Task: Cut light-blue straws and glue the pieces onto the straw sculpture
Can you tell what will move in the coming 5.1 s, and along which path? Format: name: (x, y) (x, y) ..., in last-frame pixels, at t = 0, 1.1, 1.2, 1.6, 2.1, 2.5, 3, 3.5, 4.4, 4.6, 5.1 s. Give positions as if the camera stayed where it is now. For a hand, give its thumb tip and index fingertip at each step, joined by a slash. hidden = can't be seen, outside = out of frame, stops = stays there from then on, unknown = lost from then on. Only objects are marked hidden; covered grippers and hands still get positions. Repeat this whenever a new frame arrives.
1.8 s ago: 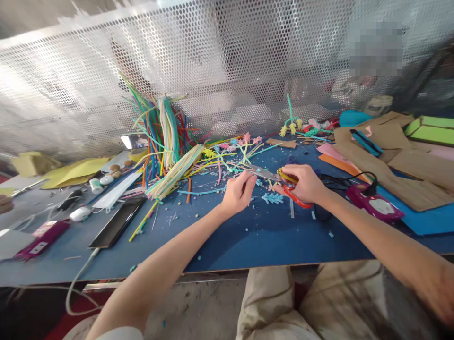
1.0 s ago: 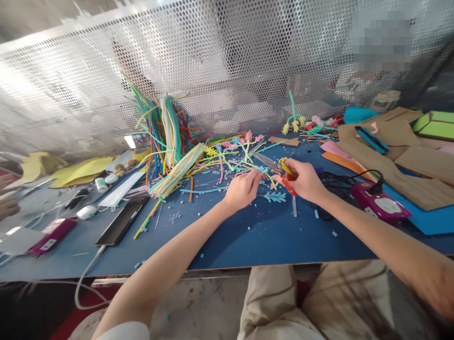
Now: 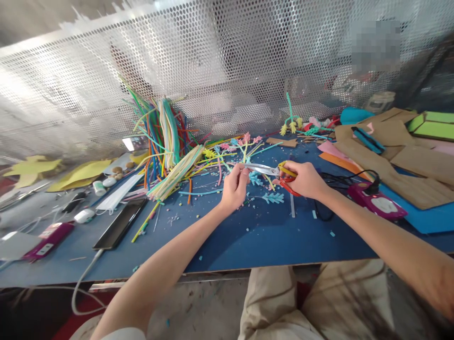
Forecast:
short light-blue straw snippet: (246, 167) (255, 168) (256, 168) (256, 167) (256, 166) (257, 167) (256, 167) (257, 174) hidden hidden hidden
left hand: (246, 171)/(250, 174) (251, 176)/(250, 185) (252, 176)/(251, 186) (251, 174)/(255, 179) (252, 175)/(256, 179) (252, 176)/(256, 181) (253, 177)/(255, 184) (252, 174)/(258, 177) (217, 170)/(217, 169) (218, 161)/(215, 160) (266, 171)/(266, 171)
right hand: (276, 184)/(285, 179) (271, 193)/(288, 186) (272, 191)/(291, 185) (273, 193)/(290, 186) (272, 193)/(289, 186) (275, 191)/(289, 187) (282, 185)/(293, 184) (283, 181)/(298, 181) (282, 176)/(296, 179) (277, 176)/(289, 178) (272, 175)/(280, 170)

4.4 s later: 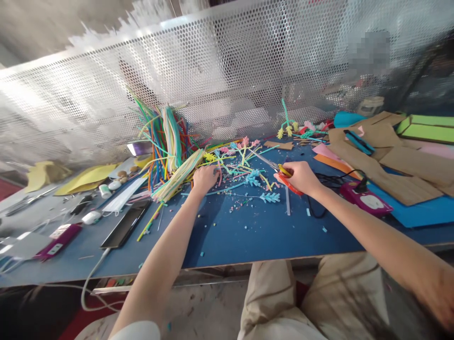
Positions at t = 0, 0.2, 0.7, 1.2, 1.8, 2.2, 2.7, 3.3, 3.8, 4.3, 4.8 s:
scissors with red and yellow handles: (279, 171) (277, 169) (279, 169) (282, 166) (284, 165) (281, 172) (281, 188) (268, 195) (263, 194) (282, 172) (281, 167)
light-blue straw length: hidden hidden (268, 171) (266, 170) (256, 173) (255, 187) (259, 199) (256, 200) (253, 184) (249, 168) (256, 174)
left hand: (218, 173)/(217, 171) (218, 163)/(216, 163) (262, 173)/(263, 172) (264, 176)/(263, 177) (259, 176)/(257, 180) (251, 182)/(254, 184) (257, 190)/(260, 193) (252, 194)/(258, 193) (254, 188)/(255, 192) (244, 168)/(242, 173) (249, 170)/(252, 172)
right hand: (277, 177)/(290, 179) (273, 177)/(284, 179) (268, 175)/(275, 171) (269, 172)/(276, 170) (271, 173)/(277, 171) (272, 179)/(278, 176) (269, 203)/(274, 193) (259, 203)/(266, 200) (264, 199)/(267, 199) (270, 178)/(277, 178) (268, 172)/(273, 172)

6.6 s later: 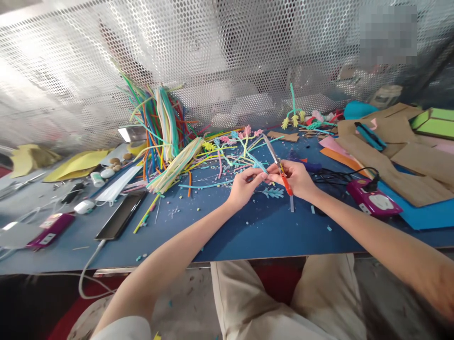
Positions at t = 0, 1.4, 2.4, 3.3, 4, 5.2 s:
scissors with red and yellow handles: (280, 169) (296, 154) (295, 154) (294, 153) (279, 171) (280, 179)
light-blue straw length: (258, 163) (278, 164) (277, 164) (265, 154) (246, 147) (260, 156)
left hand: (267, 175)/(266, 178) (274, 183)/(275, 186) (272, 181)/(273, 178) (263, 172)/(253, 162) (248, 163)/(236, 153) (257, 174)/(248, 153)
right hand: (268, 180)/(270, 173) (277, 167)/(285, 165) (278, 164)/(281, 163) (279, 164)/(285, 166) (275, 180)/(281, 175) (276, 190)/(286, 189)

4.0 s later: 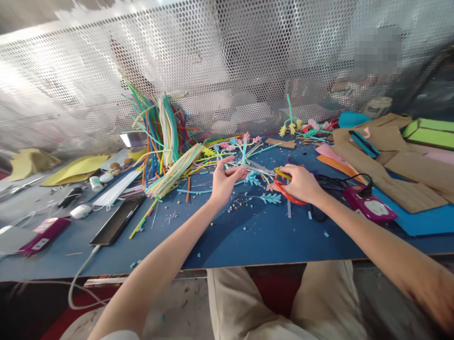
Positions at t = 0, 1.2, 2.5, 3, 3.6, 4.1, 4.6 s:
light-blue straw length: (245, 153) (257, 161) (257, 162) (257, 162) (262, 166) (256, 182) (258, 180)
left hand: (246, 169)/(235, 159) (255, 179)/(246, 159) (254, 182)/(250, 159) (256, 183)/(250, 159) (260, 187)/(253, 162) (255, 178)/(246, 158) (256, 180)/(254, 178)
right hand: (272, 186)/(279, 181) (274, 196)/(284, 194) (277, 194)/(280, 192) (281, 192)/(285, 190) (288, 190)/(285, 189) (287, 184)/(286, 183) (277, 179)/(283, 179)

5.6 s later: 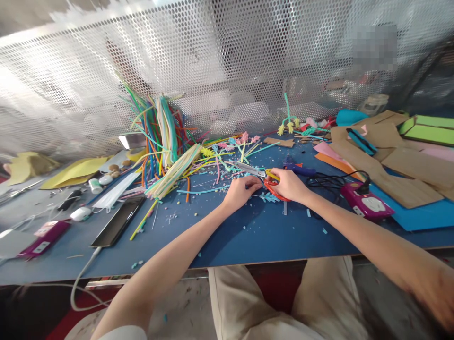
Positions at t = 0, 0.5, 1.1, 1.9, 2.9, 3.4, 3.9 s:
scissors with red and yellow handles: (265, 177) (265, 179) (278, 164) (275, 170) (279, 169) (278, 181) (275, 182)
light-blue straw length: hidden hidden (267, 178) (267, 180) (250, 161) (256, 166) (258, 167)
left hand: (261, 186)/(262, 186) (260, 185)/(259, 185) (265, 182)/(263, 182) (266, 184)/(268, 185) (252, 171)/(249, 169) (256, 179)/(250, 162) (256, 180)/(250, 163)
right hand: (268, 185)/(269, 183) (266, 187)/(266, 185) (269, 172)/(278, 171) (270, 179)/(276, 174) (271, 179)/(282, 175) (273, 195)/(280, 189) (271, 198)/(276, 191)

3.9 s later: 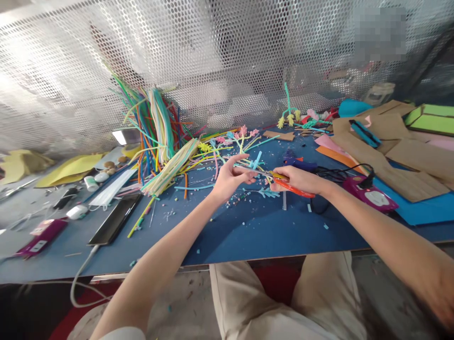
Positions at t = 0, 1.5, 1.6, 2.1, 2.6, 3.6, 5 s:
scissors with red and yellow handles: (275, 178) (316, 146) (315, 153) (324, 157) stops
dark blue hot glue gun: (296, 164) (296, 164) (296, 164) (291, 166) (300, 144) (290, 157) (290, 158)
light-blue leafy straw sprig: (268, 193) (268, 193) (268, 193) (268, 193) (263, 192) (268, 176) (250, 162)
left hand: (255, 175)/(249, 157) (255, 182)/(254, 169) (255, 182)/(254, 170) (256, 185)/(258, 178) (255, 180)/(255, 177) (253, 184)/(261, 184) (243, 165)/(245, 166)
right hand: (271, 193)/(276, 186) (315, 155)/(321, 148) (316, 156)/(321, 148) (298, 173)/(296, 162) (290, 149)/(290, 155) (280, 160)/(289, 167) (280, 161)/(288, 165)

